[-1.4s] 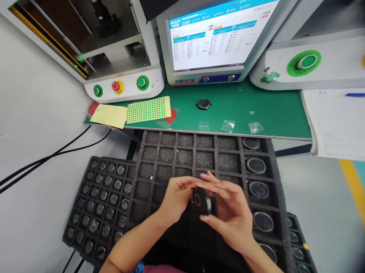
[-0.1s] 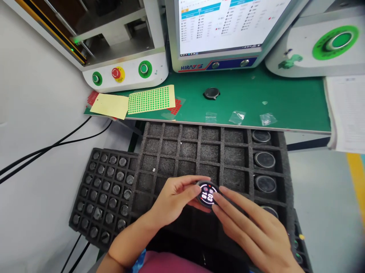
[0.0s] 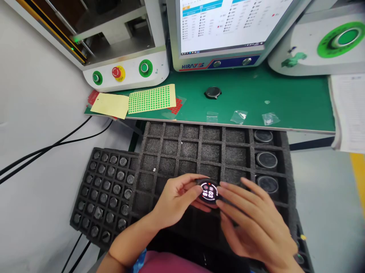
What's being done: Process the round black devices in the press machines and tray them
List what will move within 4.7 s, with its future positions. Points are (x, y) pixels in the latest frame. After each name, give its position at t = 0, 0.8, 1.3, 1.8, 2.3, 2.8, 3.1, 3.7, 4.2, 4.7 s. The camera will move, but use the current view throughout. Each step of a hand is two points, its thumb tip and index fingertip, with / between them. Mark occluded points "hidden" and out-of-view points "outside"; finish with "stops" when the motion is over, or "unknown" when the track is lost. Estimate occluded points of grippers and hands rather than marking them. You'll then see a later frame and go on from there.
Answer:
round black smartwatch body: (208, 193) (215, 188) (214, 187) (215, 201) (212, 188) (218, 189) (220, 192) (209, 164) (207, 159) (211, 156)
left hand: (208, 188)/(212, 180) (221, 205)/(217, 178) (218, 194)/(217, 177) (210, 199)/(219, 187) (201, 169)/(220, 182) (216, 196)/(223, 185) (200, 181)/(199, 163) (182, 127)/(187, 122) (208, 93)/(206, 88) (204, 94)/(201, 84)
right hand: (220, 210)/(211, 204) (230, 192)/(232, 198) (220, 184)/(222, 189) (228, 206)/(221, 201) (221, 191)/(222, 190) (225, 195)/(232, 195) (226, 194)/(229, 195) (217, 165)/(211, 164) (217, 162)/(210, 160) (213, 161)/(211, 157)

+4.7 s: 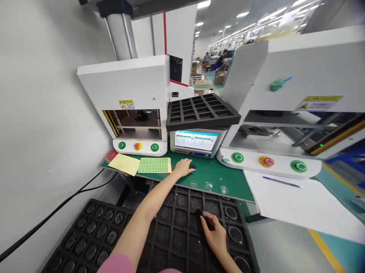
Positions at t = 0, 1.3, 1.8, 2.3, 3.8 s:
round black smartwatch body: (201, 215) (213, 169) (215, 167) stops
round black smartwatch body: (192, 167) (192, 167) (192, 167) (192, 167) (144, 123)
round black smartwatch body: hidden (142, 124) (145, 125) (147, 125) (167, 166)
left hand: (193, 169)/(191, 163) (148, 139)/(147, 137) unknown
right hand: (202, 217)/(202, 215) (213, 170)/(211, 171) (257, 124)/(261, 126) unknown

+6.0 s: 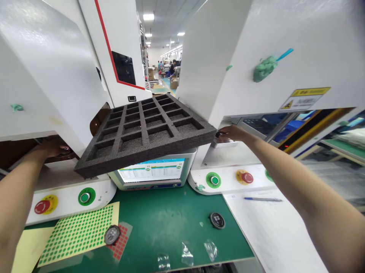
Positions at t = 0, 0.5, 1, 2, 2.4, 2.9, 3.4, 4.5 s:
right hand: (218, 127)/(220, 129) (209, 152)/(212, 155) (151, 197)/(156, 198) unknown

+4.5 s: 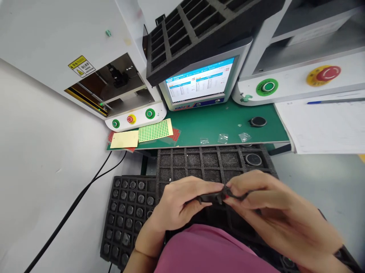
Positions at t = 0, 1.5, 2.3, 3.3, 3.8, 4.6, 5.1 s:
round black smartwatch body: (213, 197) (177, 168) (190, 170) (193, 170) (206, 164) (249, 218) (253, 222)
small clear plastic film: (204, 141) (193, 160) (196, 175) (196, 172) hidden hidden hidden
left hand: (211, 205)/(226, 188) (178, 162)/(184, 162) (179, 174)/(195, 162) (193, 170)/(199, 163) (207, 161)/(203, 165) (243, 222)/(246, 223) (255, 220)/(246, 209)
right hand: (235, 197)/(242, 210) (204, 153)/(209, 137) (198, 175)/(215, 161) (197, 171)/(219, 158) (313, 175)/(348, 182) (354, 215)/outside (337, 206)/(357, 211)

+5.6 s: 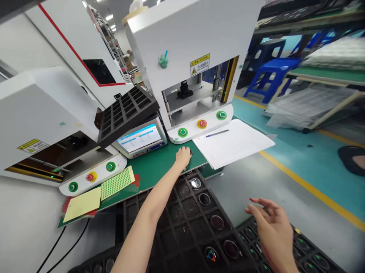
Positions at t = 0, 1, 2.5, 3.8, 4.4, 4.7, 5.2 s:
round black smartwatch body: (189, 152) (173, 211) (174, 217) (147, 206) (148, 209) (151, 209) (195, 233)
small clear plastic film: (175, 173) (175, 173) (175, 173) (174, 175) (157, 211) (160, 209) hidden
left hand: (194, 154)/(192, 149) (173, 216)/(176, 208) (173, 220)/(177, 211) (148, 201)/(152, 202) (133, 210)/(154, 200) (148, 207)/(160, 203) (193, 233)/(195, 227)
right hand: (246, 201)/(257, 202) (185, 214)/(192, 208) (186, 217)/(192, 209) (163, 183)/(170, 170) (155, 208)/(162, 189) (158, 208)/(165, 190) (219, 194)/(235, 189)

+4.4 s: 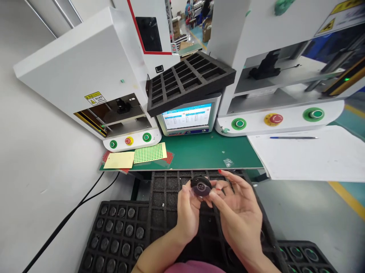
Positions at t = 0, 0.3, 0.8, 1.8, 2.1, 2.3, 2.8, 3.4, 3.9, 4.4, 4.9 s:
round black smartwatch body: (201, 187) (202, 188) (229, 226) (232, 233) stops
round black smartwatch body: (132, 212) (132, 212) (132, 212) (132, 212) (132, 212) (132, 212) (154, 205) (189, 210) (196, 208) (192, 217) (199, 231)
left hand: (188, 182)/(207, 180) (203, 185)/(211, 185) (226, 224)/(230, 220) (139, 223)/(142, 220) (138, 219)/(135, 217) (139, 216)/(136, 215) (138, 212)/(149, 200) (179, 202)/(188, 208) (202, 232)/(186, 194) (189, 237)/(187, 198) (208, 263)/(197, 207)
right hand: (212, 190)/(225, 174) (214, 191)/(229, 176) (302, 207)/(333, 211) unknown

